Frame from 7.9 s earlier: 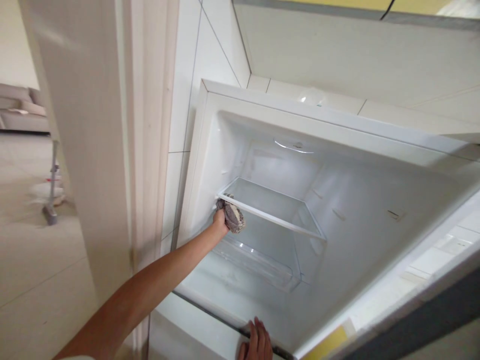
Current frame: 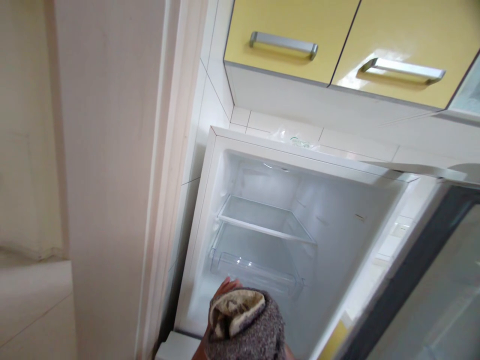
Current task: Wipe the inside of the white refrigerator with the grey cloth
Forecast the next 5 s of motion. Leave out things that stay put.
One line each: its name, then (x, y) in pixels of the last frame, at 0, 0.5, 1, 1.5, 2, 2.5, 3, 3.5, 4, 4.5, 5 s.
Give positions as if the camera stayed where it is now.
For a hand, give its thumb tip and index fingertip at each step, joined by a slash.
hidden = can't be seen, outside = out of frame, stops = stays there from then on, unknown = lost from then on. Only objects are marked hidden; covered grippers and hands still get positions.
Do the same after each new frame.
grey patterned cloth: hidden (289, 283) (255, 203) (240, 167) (239, 172) (265, 172) (286, 194) (257, 193) (232, 196) (227, 212) (288, 214)

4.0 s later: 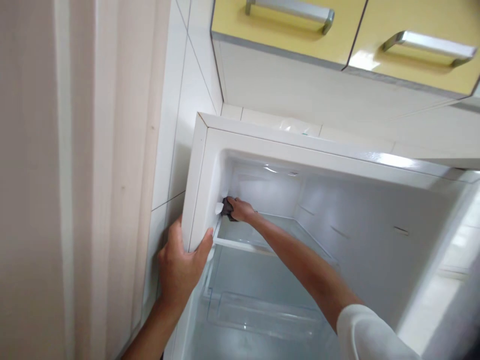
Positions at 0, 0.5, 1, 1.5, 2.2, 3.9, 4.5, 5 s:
grey patterned cloth: (228, 208) (225, 234) (296, 225) (290, 213) (289, 198) hidden (244, 199) (304, 241)
right hand: (232, 212)/(227, 200) (238, 245)/(224, 227) (303, 233)/(296, 219) (293, 215)/(290, 209) (291, 201)/(284, 196) unknown

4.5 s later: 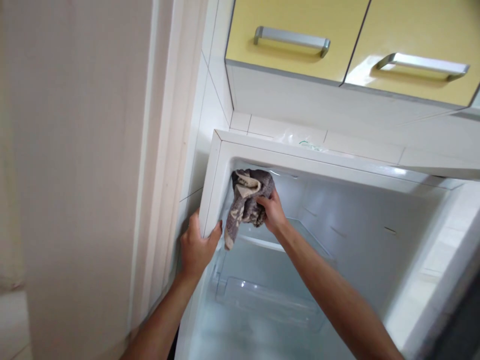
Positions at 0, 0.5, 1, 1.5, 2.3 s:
grey patterned cloth: (250, 198) (303, 237) (303, 238) (326, 285) outside
left hand: (217, 222)/(205, 213) (218, 222)/(205, 212) (218, 222)/(204, 212) (220, 221)/(206, 213) outside
right hand: (254, 198)/(260, 185) (303, 240)/(320, 230) (306, 238)/(320, 232) (337, 285)/(345, 277) outside

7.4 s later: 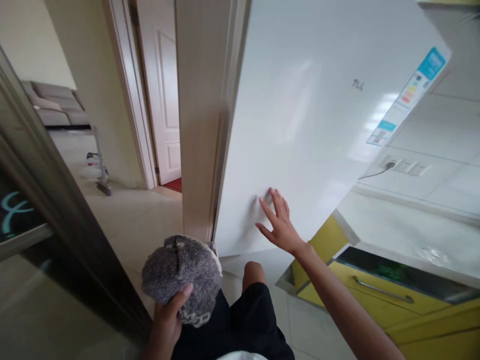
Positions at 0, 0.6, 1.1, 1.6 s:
grey patterned cloth: (182, 277) (209, 282) (213, 258) (241, 234)
white refrigerator door: (315, 130) (310, 131) (303, 128) (303, 128)
left hand: (194, 278)/(178, 262) (209, 279)/(201, 270) (218, 251)/(210, 248) (230, 238)/(246, 241)
right hand: (258, 221)/(260, 198) (258, 201)/(251, 192) (243, 226)/(235, 207) (243, 262)/(243, 214)

